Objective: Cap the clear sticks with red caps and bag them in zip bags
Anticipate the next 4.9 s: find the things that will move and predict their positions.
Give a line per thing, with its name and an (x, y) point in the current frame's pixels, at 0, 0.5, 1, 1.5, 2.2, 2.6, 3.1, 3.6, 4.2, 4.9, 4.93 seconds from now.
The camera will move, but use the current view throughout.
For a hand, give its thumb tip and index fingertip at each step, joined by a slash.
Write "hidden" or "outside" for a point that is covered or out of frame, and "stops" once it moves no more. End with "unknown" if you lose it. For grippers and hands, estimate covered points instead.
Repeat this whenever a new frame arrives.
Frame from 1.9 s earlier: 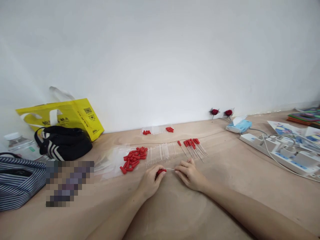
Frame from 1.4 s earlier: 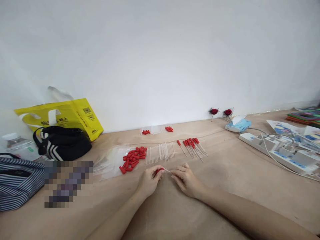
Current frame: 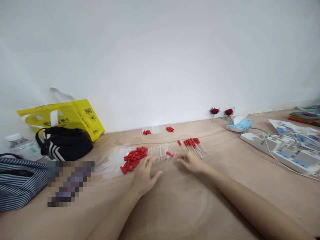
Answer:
red cap: (170, 154) (182, 143) hidden hidden hidden hidden hidden hidden hidden hidden hidden
clear stick: (178, 158) (186, 149) hidden hidden hidden hidden hidden hidden hidden hidden hidden
red cap: hidden hidden hidden hidden (159, 173) (160, 169) (160, 171) (162, 175) (162, 177) (182, 141) (184, 141)
clear stick: hidden hidden hidden hidden (184, 158) (174, 169) (171, 173) (172, 175) (171, 175) (187, 149) (188, 148)
left hand: (159, 171)/(158, 160) (129, 158)/(126, 167) (133, 159)/(134, 157) (134, 158)/(137, 158) (160, 176)/(164, 169) (162, 171)/(165, 172) (164, 171)/(167, 173) (165, 175)/(167, 179) (167, 176)/(167, 182) (153, 165)/(153, 160) (154, 166)/(154, 163)
right hand: (178, 159)/(177, 163) (185, 147)/(184, 148) (173, 149)/(176, 149) (174, 149)/(176, 152) (187, 161)/(183, 159) (178, 173)/(176, 174) (175, 178)/(172, 178) (178, 175)/(173, 177) (173, 175)/(171, 179) (188, 144)/(186, 145) (188, 144)/(187, 144)

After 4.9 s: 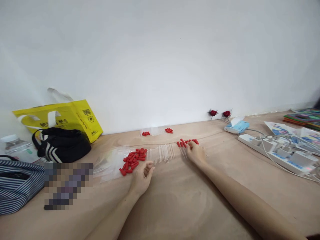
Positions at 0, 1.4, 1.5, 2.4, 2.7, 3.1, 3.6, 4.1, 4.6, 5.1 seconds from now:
red cap: hidden hidden hidden (164, 175) (162, 175) (161, 171) (160, 175) (162, 180) (163, 178) (190, 142)
clear stick: hidden hidden hidden (177, 165) (176, 168) (173, 171) (171, 176) (171, 177) (171, 177) (194, 150)
left hand: (153, 168)/(153, 165) (141, 161)/(143, 158) (142, 161)/(145, 159) (159, 183)/(163, 180) (165, 176)/(166, 175) (163, 173)/(164, 174) (164, 176)/(166, 176) (168, 179)/(168, 184) (168, 179)/(170, 183) (140, 167)/(139, 163)
right hand: (187, 145)/(185, 146) (175, 150)/(177, 153) (175, 151)/(177, 153) (182, 167)/(177, 168) (179, 170)/(177, 172) (175, 173)/(173, 176) (175, 178)/(173, 180) (175, 177)/(174, 181) (173, 178)/(172, 183) (191, 148)/(190, 147)

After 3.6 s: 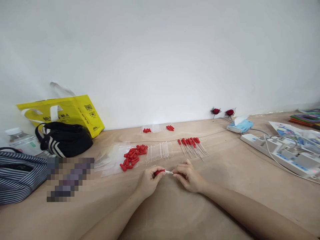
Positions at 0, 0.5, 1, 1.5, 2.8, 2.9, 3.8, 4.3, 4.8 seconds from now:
red cap: (159, 172) (162, 176) (163, 175) (191, 140) hidden hidden hidden hidden hidden
clear stick: (171, 173) (171, 174) (171, 174) (194, 148) hidden hidden hidden hidden hidden
clear stick: hidden hidden hidden hidden (172, 151) (173, 155) (171, 170) stops
left hand: (164, 172)/(166, 173) (167, 176)/(167, 180) (167, 176)/(169, 180) (141, 163)/(139, 159) (161, 171)/(164, 171) (162, 171)/(164, 172) (162, 170)/(165, 172) (162, 169)/(165, 172) (165, 173)/(166, 178)
right hand: (175, 175)/(173, 177) (175, 174)/(174, 178) (173, 175)/(172, 180) (192, 146)/(191, 145) (175, 151)/(175, 152) (175, 158)/(175, 160) (176, 174)/(172, 175) stops

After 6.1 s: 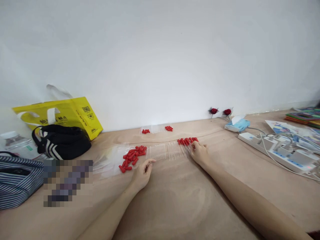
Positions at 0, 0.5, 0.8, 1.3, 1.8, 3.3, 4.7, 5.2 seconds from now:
red cap: hidden hidden hidden (123, 166) (130, 165) (158, 169) (161, 173) (164, 176)
clear stick: hidden hidden hidden hidden hidden (176, 168) (171, 172) (171, 174)
left hand: (151, 165)/(155, 163) (152, 165)/(150, 171) (129, 163)/(132, 159) (129, 169)/(130, 168) (135, 166)/(136, 166) (160, 171)/(161, 167) (164, 173)/(165, 176) (166, 176)/(167, 179)
right hand: (193, 147)/(191, 148) (190, 149)/(188, 148) (189, 149)/(188, 148) (178, 152)/(179, 153) (179, 149)/(180, 152) (180, 169)/(176, 167) (174, 173)/(172, 175) (175, 174)/(174, 176)

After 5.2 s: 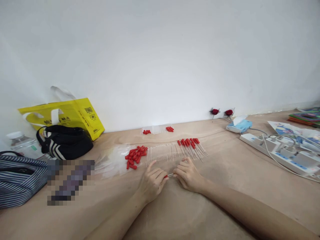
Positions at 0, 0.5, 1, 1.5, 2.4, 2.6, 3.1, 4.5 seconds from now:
red cap: (165, 177) (165, 176) (166, 175) (175, 146) hidden hidden hidden hidden
clear stick: (172, 175) (171, 175) (176, 163) (180, 153) hidden hidden hidden hidden
red cap: hidden hidden hidden hidden hidden hidden (142, 165) (161, 171)
clear stick: hidden hidden hidden hidden hidden hidden (180, 150) (172, 170)
left hand: (167, 176)/(168, 179) (167, 176)/(168, 179) (166, 176)/(168, 178) (160, 172)/(160, 158) (155, 169)/(158, 168) (137, 165)/(140, 165) (147, 164)/(147, 167) (165, 172)/(167, 170)
right hand: (175, 174)/(175, 176) (174, 175)/(171, 176) (171, 175)/(169, 176) (181, 153)/(180, 151) (179, 149)/(180, 150) (179, 149)/(179, 151) (180, 150)/(180, 151) (176, 171)/(171, 170)

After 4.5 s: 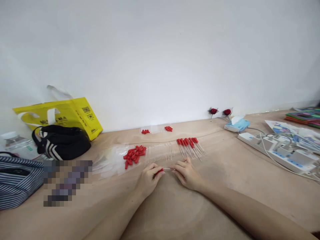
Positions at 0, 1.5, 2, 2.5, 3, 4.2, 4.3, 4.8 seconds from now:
red cap: (159, 171) (165, 174) (179, 142) hidden hidden hidden hidden hidden
clear stick: (170, 169) (170, 173) (184, 150) hidden hidden hidden hidden hidden
clear stick: hidden hidden hidden hidden hidden (173, 155) (177, 159) (174, 164)
left hand: (163, 171)/(166, 169) (165, 174)/(165, 178) (157, 170)/(157, 157) (156, 171)/(158, 166) (152, 166)/(153, 165) (161, 173)/(159, 176) (162, 174)/(161, 172) (162, 170)/(164, 171)
right hand: (174, 171)/(170, 170) (170, 174)/(170, 177) (187, 152)/(183, 148) (193, 147)/(194, 146) (189, 146)/(189, 147) (176, 157)/(176, 158) (180, 161)/(177, 161) (177, 167)/(174, 167)

